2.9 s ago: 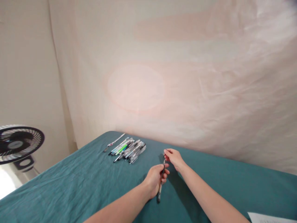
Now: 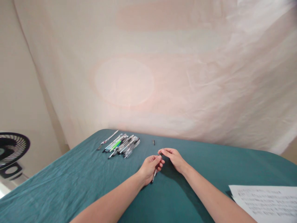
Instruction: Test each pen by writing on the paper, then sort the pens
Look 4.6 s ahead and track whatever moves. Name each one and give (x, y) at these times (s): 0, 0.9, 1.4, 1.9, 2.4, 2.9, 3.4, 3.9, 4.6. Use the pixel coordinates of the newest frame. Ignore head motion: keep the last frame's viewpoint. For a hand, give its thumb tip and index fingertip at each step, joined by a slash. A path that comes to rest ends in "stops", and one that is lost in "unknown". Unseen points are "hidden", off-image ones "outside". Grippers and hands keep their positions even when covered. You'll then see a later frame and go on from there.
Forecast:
right hand: (163, 150)/(160, 153) (163, 150)/(161, 153) (163, 150)/(160, 152) (163, 149)/(160, 153) (162, 150)/(161, 153) (158, 144)/(157, 144) (153, 145)/(153, 145) (154, 148)/(154, 141) (157, 147)/(154, 144)

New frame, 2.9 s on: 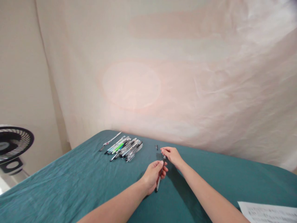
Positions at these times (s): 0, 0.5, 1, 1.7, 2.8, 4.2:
left hand: (164, 161)/(166, 165) (162, 161)/(165, 164) (163, 161)/(165, 164) (162, 161)/(165, 164) (159, 159)/(162, 161) (164, 162)/(167, 166)
right hand: (162, 150)/(160, 150) (157, 150)/(156, 150) (157, 153)/(157, 146) (161, 152)/(158, 149) (160, 149)/(158, 152) (164, 144)/(163, 147)

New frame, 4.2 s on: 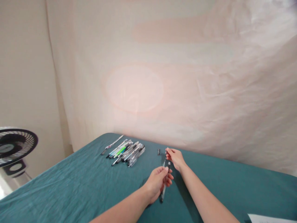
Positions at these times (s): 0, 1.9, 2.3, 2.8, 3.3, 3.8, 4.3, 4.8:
clear pen with black grip: (165, 183) (161, 160) stops
clear pen with black grip: (137, 157) (137, 157) (140, 154) (140, 154) (147, 157) (160, 172) (160, 182) (159, 186)
small pen cap with black clip: hidden hidden hidden hidden (155, 148) (166, 158) (167, 162) (167, 163)
left hand: (168, 167)/(171, 172) (155, 162)/(156, 162) (139, 154)/(141, 149) (138, 155)/(139, 154) (148, 156)/(150, 156) (163, 159)/(166, 163) (166, 164)/(169, 169) (166, 166)/(168, 173)
right hand: (167, 148)/(167, 151) (161, 156)/(163, 153) (163, 156)/(163, 155) (166, 154)/(165, 153) (167, 148)/(165, 150) (166, 152)/(163, 153) (164, 159)/(164, 164) (164, 162)/(165, 166)

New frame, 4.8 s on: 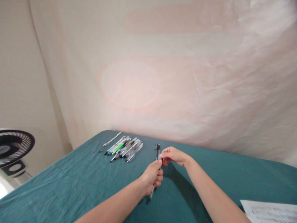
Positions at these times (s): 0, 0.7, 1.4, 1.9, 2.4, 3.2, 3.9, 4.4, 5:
small pen cap with black clip: (161, 157) (162, 146) stops
right hand: (160, 157)/(162, 160) (162, 146)/(163, 146) (168, 151)/(165, 145) (165, 152)/(164, 145) (165, 154)/(165, 147) (162, 158)/(165, 164) (167, 155)/(163, 158) stops

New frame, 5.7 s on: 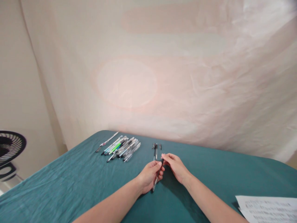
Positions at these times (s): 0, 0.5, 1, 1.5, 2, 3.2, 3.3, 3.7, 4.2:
right hand: (164, 155)/(163, 160) (162, 149)/(163, 152) (160, 149)/(162, 151) (160, 150)/(162, 151) (163, 149)/(160, 155) (162, 145)/(163, 148) (163, 145)/(163, 149) (164, 153)/(164, 155) (164, 156)/(163, 157)

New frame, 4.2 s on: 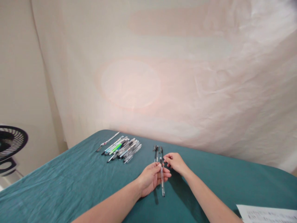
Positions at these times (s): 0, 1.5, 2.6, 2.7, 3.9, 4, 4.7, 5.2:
clear pen with black grip: (162, 177) (167, 159) stops
clear pen with frosted cap: (133, 154) (136, 151) (138, 153) (144, 155) (171, 175) stops
left hand: (162, 164)/(164, 167) (135, 153)/(135, 151) (139, 153)/(140, 152) (145, 154)/(146, 153) (173, 172)/(172, 174) (173, 172)/(173, 174) (171, 168)/(173, 172) (172, 169)/(175, 172)
right hand: (165, 159)/(164, 161) (167, 159)/(168, 161) (167, 157)/(167, 161) (167, 153)/(166, 157) (173, 156)/(175, 159) (173, 156)/(174, 159) (173, 155)/(172, 158) (173, 154)/(174, 159)

